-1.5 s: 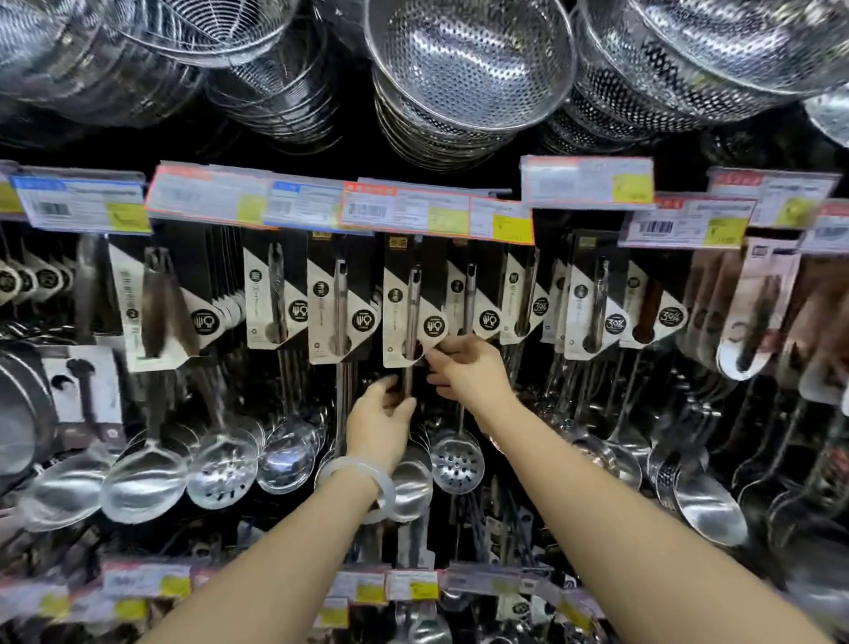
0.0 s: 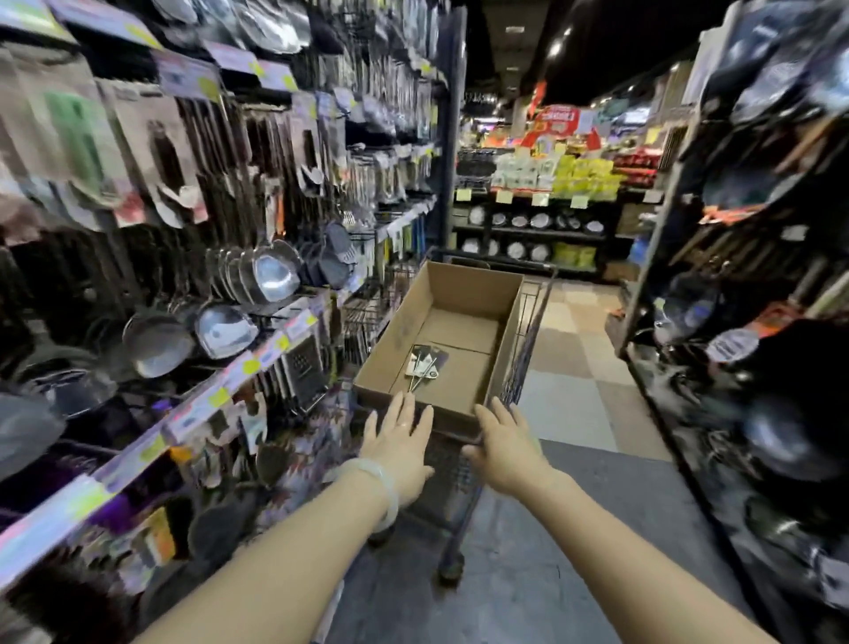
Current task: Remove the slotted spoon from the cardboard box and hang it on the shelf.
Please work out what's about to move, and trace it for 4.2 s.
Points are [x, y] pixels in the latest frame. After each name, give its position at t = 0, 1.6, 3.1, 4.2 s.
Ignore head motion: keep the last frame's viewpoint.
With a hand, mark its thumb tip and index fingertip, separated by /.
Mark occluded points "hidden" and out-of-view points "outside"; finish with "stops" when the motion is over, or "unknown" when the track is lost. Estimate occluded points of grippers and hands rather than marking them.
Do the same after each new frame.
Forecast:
steel ladle with black-and-white card: [424, 378] [418, 361] [408, 377] [399, 292]
steel ladle with black-and-white card: [414, 377] [410, 358] [403, 339] [370, 311]
left hand: [429, 459]/[426, 398] [408, 369]/[402, 371] [403, 349]/[408, 348] [368, 305]/[376, 310]
right hand: [461, 440]/[475, 399] [418, 367]/[414, 371] [406, 379]/[405, 385] [395, 289]/[393, 288]

